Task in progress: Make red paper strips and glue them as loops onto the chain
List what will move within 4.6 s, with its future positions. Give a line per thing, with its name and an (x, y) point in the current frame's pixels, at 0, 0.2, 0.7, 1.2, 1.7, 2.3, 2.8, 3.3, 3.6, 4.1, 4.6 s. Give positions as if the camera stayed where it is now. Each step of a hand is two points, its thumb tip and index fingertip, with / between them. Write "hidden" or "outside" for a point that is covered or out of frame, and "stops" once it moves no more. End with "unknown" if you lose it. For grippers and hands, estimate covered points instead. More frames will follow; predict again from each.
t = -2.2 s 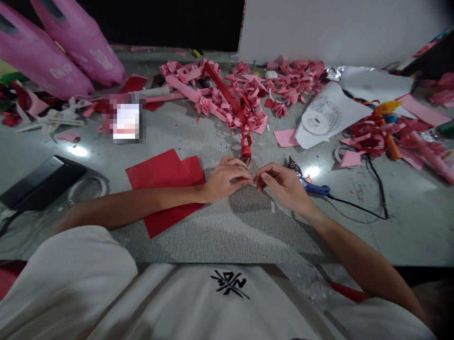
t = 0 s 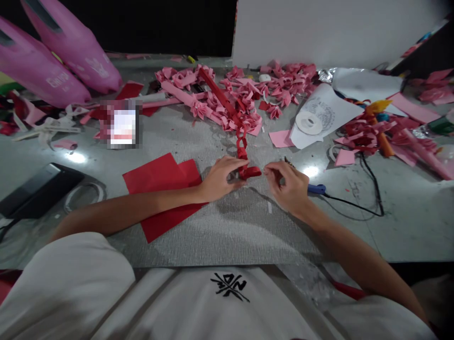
red paper strip: (249, 172) (250, 175) (249, 174) (245, 168) (250, 172) (248, 176) (249, 180) (248, 183) (249, 182) (255, 183) (252, 183)
left hand: (250, 184)/(252, 164) (248, 181)/(251, 173) (246, 180)/(244, 181) (242, 173)/(240, 173) (243, 179)/(245, 180) (246, 181)/(247, 181) (250, 188)/(253, 178) (247, 187)/(253, 182) (247, 185)/(253, 180) (249, 190)/(258, 176) (250, 193)/(256, 181)
right hand: (267, 171)/(263, 172) (270, 171)/(267, 178) (271, 165)/(268, 179) (326, 145)/(328, 157) (296, 159)/(286, 141) (256, 182)/(251, 182) (254, 185)/(253, 186) (252, 187)/(254, 191) (249, 192)/(251, 190) (250, 192)/(256, 188) (250, 190)/(253, 186)

